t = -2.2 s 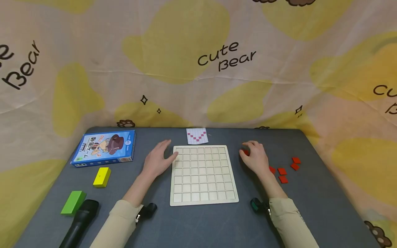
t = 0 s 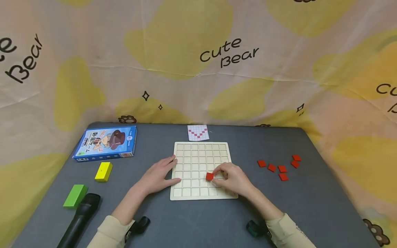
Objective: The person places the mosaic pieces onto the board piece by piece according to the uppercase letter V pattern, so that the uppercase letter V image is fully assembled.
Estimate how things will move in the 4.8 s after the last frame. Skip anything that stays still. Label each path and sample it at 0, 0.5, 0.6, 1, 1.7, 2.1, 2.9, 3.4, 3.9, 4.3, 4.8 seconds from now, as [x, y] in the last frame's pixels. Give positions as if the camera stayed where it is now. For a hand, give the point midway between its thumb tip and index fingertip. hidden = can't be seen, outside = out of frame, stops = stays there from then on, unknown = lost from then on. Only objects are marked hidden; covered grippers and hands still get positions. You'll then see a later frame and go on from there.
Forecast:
red square mosaic tile: [210, 176] [205, 182] stops
red square mosaic tile: [262, 163] [262, 163] [262, 163] [262, 163] [262, 163] [261, 162] [255, 161] [236, 163] [212, 170] [200, 173] [195, 174]
right hand: [211, 179] [206, 184] [206, 184] [205, 184] [237, 167] [260, 163] [254, 162] [235, 164] [210, 171] [198, 174] [194, 174]

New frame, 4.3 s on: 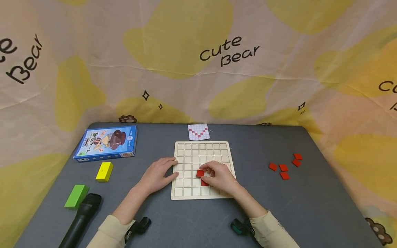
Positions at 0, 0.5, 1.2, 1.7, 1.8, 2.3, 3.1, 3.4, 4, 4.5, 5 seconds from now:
red square mosaic tile: [273, 167] [273, 167] [273, 167] [273, 167] [273, 167] [273, 166] [251, 163] [238, 162] [211, 163] [193, 166] [188, 166]
right hand: [199, 174] [195, 174] [212, 168] [252, 162] [259, 162] [271, 168] [249, 164] [235, 163] [209, 165] [190, 167] [186, 167]

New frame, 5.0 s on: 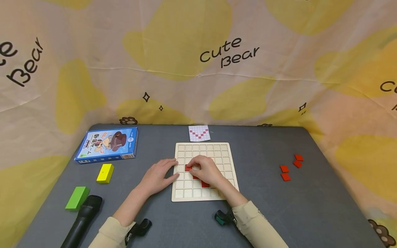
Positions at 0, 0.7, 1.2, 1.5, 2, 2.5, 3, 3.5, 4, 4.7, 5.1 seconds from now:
red square mosaic tile: [299, 158] [299, 158] [291, 158] [287, 157] [280, 157] [275, 157] [264, 156] [244, 155] [220, 155] [193, 159] [185, 160]
right hand: [186, 168] [224, 160] [277, 154] [288, 156] [279, 158] [275, 158] [263, 156] [242, 155] [219, 157] [191, 160] [183, 160]

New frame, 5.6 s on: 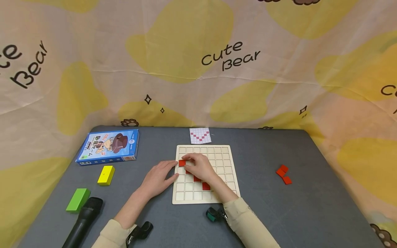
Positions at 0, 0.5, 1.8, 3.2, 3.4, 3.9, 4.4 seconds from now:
red square mosaic tile: [284, 168] [284, 168] hidden [257, 169] [255, 170] [248, 168] [231, 170]
right hand: [181, 162] [180, 162] [260, 163] [256, 170] [254, 170] [247, 168] [229, 170]

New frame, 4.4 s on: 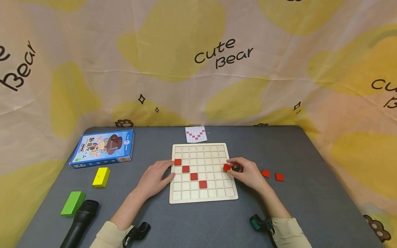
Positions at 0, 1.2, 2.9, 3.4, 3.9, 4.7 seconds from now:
red square mosaic tile: [227, 167] [210, 176] stops
red square mosaic tile: [266, 174] [266, 174] [264, 172] [248, 168] [229, 166] [217, 167]
right hand: [226, 168] [211, 173] [262, 173] [246, 168] [226, 168] [216, 167]

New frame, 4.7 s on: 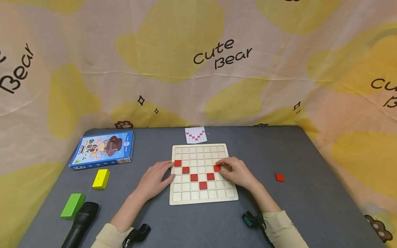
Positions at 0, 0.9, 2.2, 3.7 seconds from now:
red square mosaic tile: [280, 177] hidden [273, 173] [230, 162]
right hand: [216, 168] [252, 168] [271, 174] [228, 163]

